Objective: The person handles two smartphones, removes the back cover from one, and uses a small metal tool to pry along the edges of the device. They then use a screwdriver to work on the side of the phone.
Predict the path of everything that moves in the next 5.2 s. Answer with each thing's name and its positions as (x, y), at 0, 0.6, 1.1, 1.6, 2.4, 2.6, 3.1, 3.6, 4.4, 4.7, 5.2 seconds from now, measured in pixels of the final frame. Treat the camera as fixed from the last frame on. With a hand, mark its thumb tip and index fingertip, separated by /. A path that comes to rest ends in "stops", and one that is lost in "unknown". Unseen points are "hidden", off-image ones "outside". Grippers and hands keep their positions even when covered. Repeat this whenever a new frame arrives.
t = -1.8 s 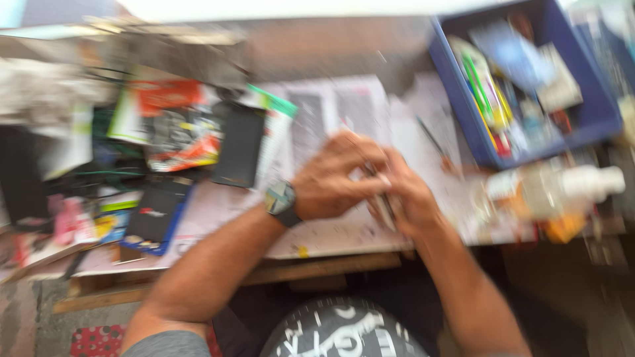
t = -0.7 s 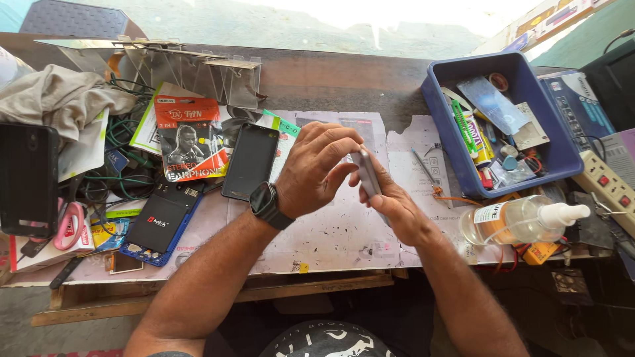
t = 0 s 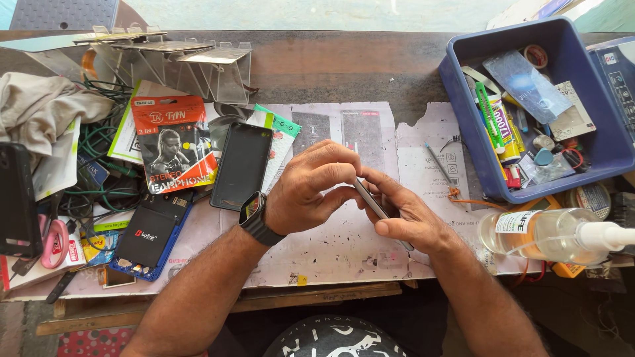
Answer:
silver Mi smartphone: (381, 212) (377, 213) (373, 213) (373, 211) (374, 207) (368, 201) (369, 206) (369, 206) (380, 179) (369, 190) (377, 208)
left hand: (361, 196)/(356, 179) (360, 196)/(352, 179) (357, 195)/(349, 181) (356, 195)/(347, 180) (352, 189)/(357, 177) (355, 191)/(359, 188) (365, 214)/(366, 204) (370, 221)/(373, 215) (376, 219)/(366, 174) (357, 181)/(352, 135) (374, 215)/(357, 165)
right hand: (382, 228)/(358, 172) (378, 225)/(355, 175) (372, 225)/(351, 176) (372, 222)/(350, 176) (377, 187)/(344, 170) (374, 185)/(345, 165) (377, 179)/(350, 170) (378, 172)/(346, 163) (392, 177)/(366, 141) (374, 201)/(359, 147) (386, 222)/(358, 160)

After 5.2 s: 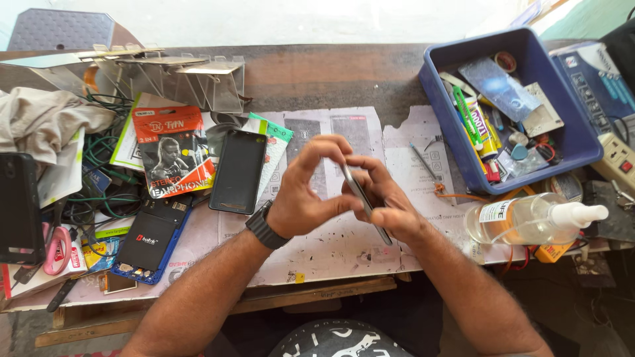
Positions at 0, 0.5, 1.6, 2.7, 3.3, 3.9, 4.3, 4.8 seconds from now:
silver Mi smartphone: (364, 201) (366, 211) (381, 201) (359, 190) (354, 189) (348, 189) (359, 195) (362, 200)
left hand: (361, 206)/(344, 161) (365, 230)/(351, 203) (363, 220)/(339, 191) (351, 204)/(347, 150) (349, 203)/(342, 154) (361, 212)/(348, 161) (370, 215)/(363, 177) (369, 221)/(365, 185)
right hand: (373, 213)/(346, 159) (383, 237)/(352, 176) (400, 233)/(362, 170) (363, 224)/(354, 158) (360, 223)/(354, 162) (377, 217)/(349, 151) (372, 225)/(344, 155) (372, 227)/(339, 161)

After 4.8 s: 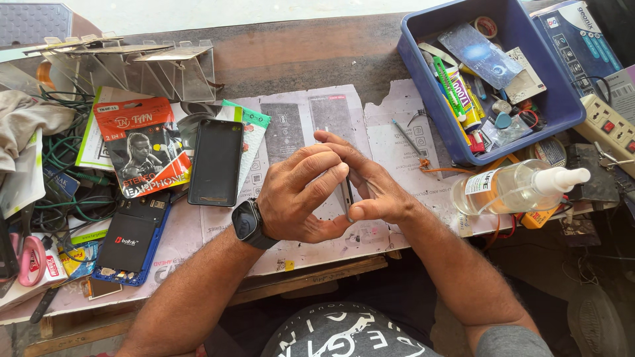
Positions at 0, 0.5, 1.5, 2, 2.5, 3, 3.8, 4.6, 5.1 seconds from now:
silver Mi smartphone: (345, 186) (342, 166) (347, 166) (345, 166) (344, 168) (344, 169) (338, 176) (331, 186) (323, 197)
left hand: (353, 207)/(346, 171) (330, 203)/(344, 166) (330, 194)/(344, 167) (324, 194)/(340, 173) (323, 193)/(334, 177) (322, 192)/(332, 179) (320, 193)/(332, 147) (317, 187)/(333, 138) (317, 183)/(330, 150)
right hand: (356, 214)/(320, 146) (341, 212)/(336, 133) (337, 200)/(339, 138) (338, 200)/(335, 146) (337, 203)/(332, 152) (341, 205)/(330, 153) (332, 208)/(331, 165) (333, 218)/(326, 180) (329, 227)/(317, 195)

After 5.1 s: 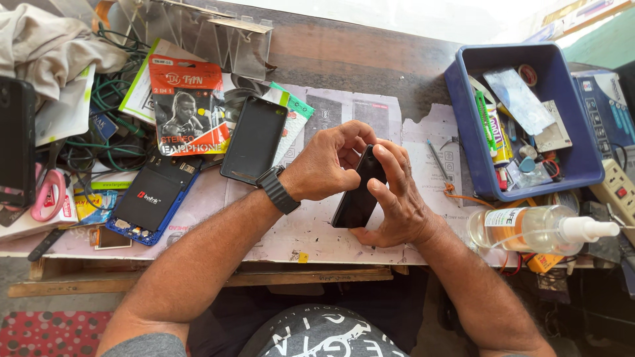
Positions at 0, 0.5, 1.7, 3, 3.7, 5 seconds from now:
silver Mi smartphone: (360, 189) (356, 192) (390, 183) (393, 189) (389, 165) (370, 145)
left hand: (355, 175)/(374, 147) (355, 165)/(369, 145) (396, 204)/(406, 160) (391, 204)/(406, 163) (381, 186)/(395, 147) (377, 165)/(372, 127)
right hand: (353, 221)/(369, 184) (350, 227)/(364, 175) (398, 208)/(373, 139) (400, 210)/(370, 146) (379, 198)/(386, 134) (363, 206)/(403, 123)

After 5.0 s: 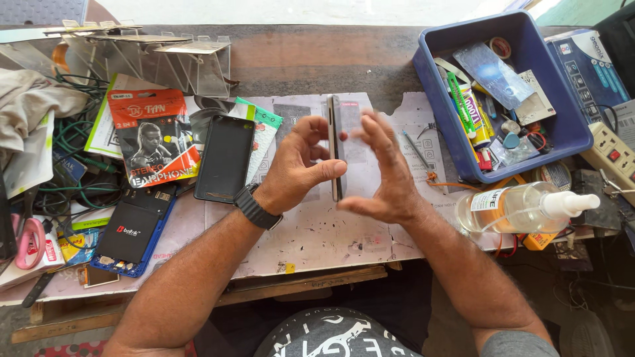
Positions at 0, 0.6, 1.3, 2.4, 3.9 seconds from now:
silver Mi smartphone: (335, 148) (340, 153) stops
left hand: (344, 167)/(337, 128) (348, 174)/(337, 130) (346, 178)/(331, 100) (345, 181)/(336, 102) (343, 172)/(335, 104)
right hand: (338, 209)/(363, 121) (339, 202)/(345, 127) (343, 201)/(348, 127) (346, 202)/(351, 127) (351, 199)/(353, 128)

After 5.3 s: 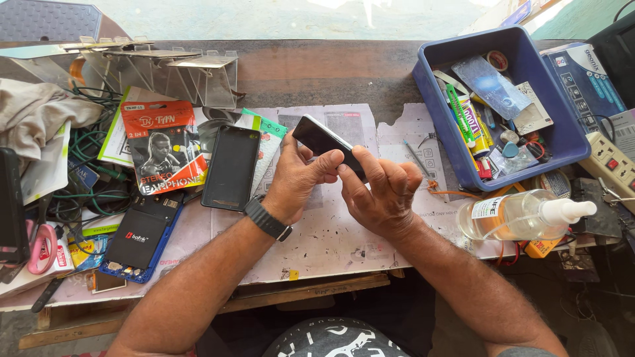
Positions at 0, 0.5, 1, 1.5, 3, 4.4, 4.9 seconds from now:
silver Mi smartphone: (330, 148) (318, 150) (317, 172) (325, 162) (333, 164) (328, 161) (344, 178)
left hand: (335, 153)/(314, 133) (330, 156)/(312, 132) (299, 189)/(334, 120) (326, 179)/(327, 116) (334, 181)/(317, 117) (327, 172)/(319, 110) (325, 198)/(335, 116)
right hand: (349, 169)/(341, 169) (340, 179)/(331, 181) (339, 235)/(366, 169) (335, 218)/(346, 157) (345, 204)/(336, 147) (350, 201)/(344, 145) (383, 169)/(330, 169)

